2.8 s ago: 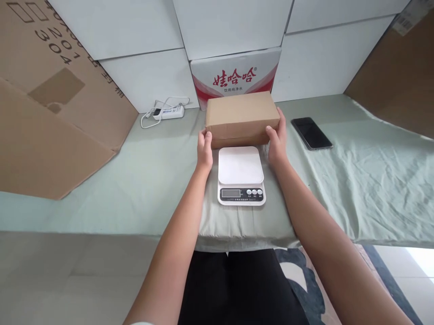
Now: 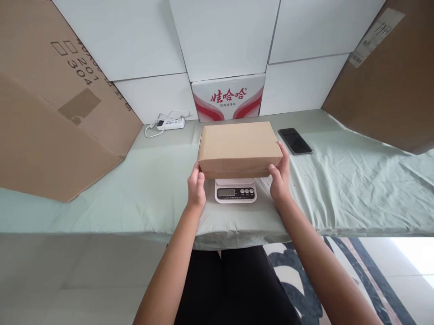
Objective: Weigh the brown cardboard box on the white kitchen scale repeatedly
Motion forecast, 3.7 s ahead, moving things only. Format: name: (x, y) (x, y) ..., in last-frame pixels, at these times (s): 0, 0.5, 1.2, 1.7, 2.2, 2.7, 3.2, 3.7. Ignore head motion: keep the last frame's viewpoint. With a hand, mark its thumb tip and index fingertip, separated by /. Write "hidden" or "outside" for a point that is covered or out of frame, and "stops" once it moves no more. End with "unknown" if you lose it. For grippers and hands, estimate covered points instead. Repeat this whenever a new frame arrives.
small brown cardboard box: (239, 150) (239, 150) (236, 129) (235, 132) (235, 132) (235, 132) (235, 132) (243, 142)
left hand: (200, 171)/(207, 157) (198, 169)/(207, 157) (206, 138)/(211, 137) (206, 137)/(210, 137) (176, 136)/(184, 131) (182, 136)/(190, 131) (201, 136)/(212, 138) (197, 165)/(210, 153)
right hand: (267, 166)/(274, 143) (270, 165)/(274, 142) (256, 135)/(261, 119) (254, 137)/(259, 122) (271, 133)/(276, 122) (267, 133)/(268, 126) (257, 136)/(256, 130) (269, 157)/(271, 140)

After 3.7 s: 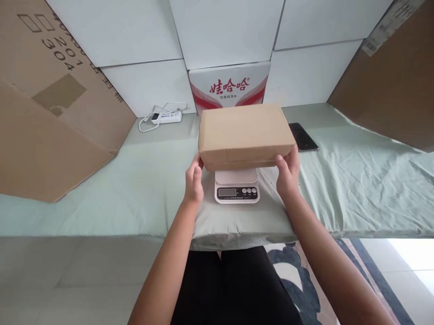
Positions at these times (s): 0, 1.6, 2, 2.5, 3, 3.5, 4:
small brown cardboard box: (245, 137) (238, 121) (238, 123) stops
left hand: (196, 162)/(209, 148) (202, 131)/(209, 133) (203, 132)/(211, 135) (179, 129)/(186, 127) (180, 130)/(189, 124) (184, 127)/(207, 123) (182, 127)/(208, 124)
right hand: (276, 154)/(277, 134) (267, 126)/(260, 116) (267, 125)/(260, 120) (283, 124)/(284, 116) (283, 124)/(278, 116) (274, 124)/(265, 116) (273, 123)/(258, 117)

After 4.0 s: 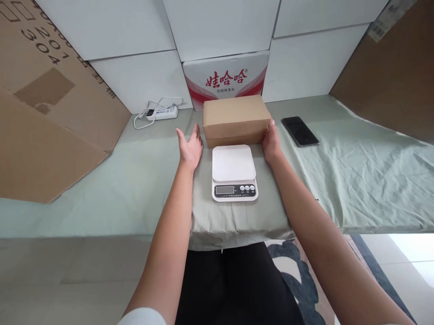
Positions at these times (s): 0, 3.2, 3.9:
small brown cardboard box: (236, 120) (235, 120) (241, 141)
left hand: (177, 124)/(204, 120) (201, 124)/(209, 121) (197, 168)/(202, 147)
right hand: (272, 118)/(257, 112) (260, 125)/(255, 119) (267, 163)/(274, 135)

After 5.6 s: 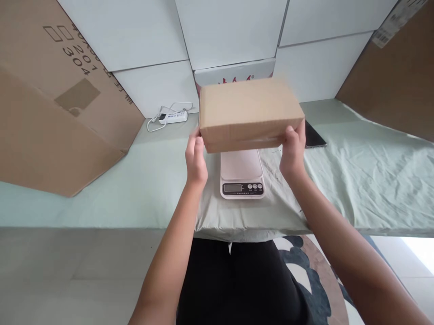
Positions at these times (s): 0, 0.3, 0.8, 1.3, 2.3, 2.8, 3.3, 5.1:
small brown cardboard box: (250, 116) (242, 110) (242, 121) (243, 126) (244, 139) (244, 139) (246, 103) hidden
left hand: (198, 135)/(206, 123) (205, 120)/(210, 114) (210, 127)/(213, 124) (201, 127)/(206, 125) (203, 162)/(209, 146) (201, 160)/(208, 146) (206, 120)/(212, 113) (203, 128)/(206, 127)
right hand: (284, 129)/(284, 105) (263, 121)/(270, 100) (264, 125)/(266, 113) unknown

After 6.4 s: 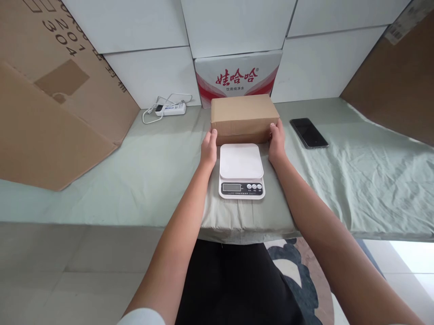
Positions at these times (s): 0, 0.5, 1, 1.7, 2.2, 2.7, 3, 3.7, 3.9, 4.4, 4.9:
small brown cardboard box: (244, 119) (250, 134) (249, 137) (256, 122) (244, 110) (244, 119) stops
left hand: (214, 124)/(218, 125) (211, 156)/(212, 143) (206, 158)/(201, 141) (209, 152)/(212, 136) (212, 124)/(212, 120) (216, 125)/(214, 124) (216, 126)/(214, 126) (202, 126)/(201, 123) (208, 127)/(207, 124) (212, 125)/(215, 125) (212, 125)/(215, 123)
right hand: (270, 122)/(265, 116) (284, 151)/(282, 133) (286, 153)/(293, 130) (293, 147)/(308, 117) (268, 125)/(276, 102) (264, 126)/(271, 110) (264, 127)/(271, 110) (270, 127)/(279, 112) (270, 127)/(277, 113) (265, 128)/(268, 113) (265, 129)/(270, 113)

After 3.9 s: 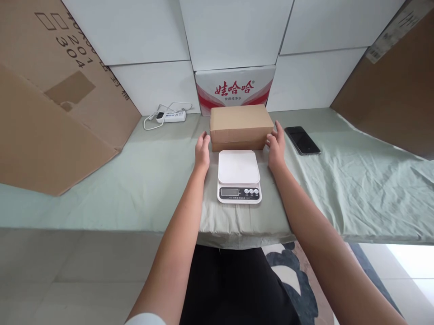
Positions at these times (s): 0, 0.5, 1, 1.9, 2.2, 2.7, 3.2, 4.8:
small brown cardboard box: (241, 127) (241, 128) (241, 125) (245, 141) (245, 141) (244, 141) (245, 141) (242, 127)
left hand: (207, 134)/(206, 131) (211, 132)/(214, 133) (211, 133)/(214, 131) (207, 157)/(211, 148) (205, 157)/(209, 150) (203, 156)/(205, 146) (205, 155)/(210, 149) (204, 130)/(212, 133)
right hand: (266, 135)/(273, 122) (262, 136)/(264, 122) (261, 137)/(265, 122) (270, 157)/(277, 138) (271, 157)/(278, 138) (279, 154)/(287, 136) (279, 151)/(276, 138) unknown

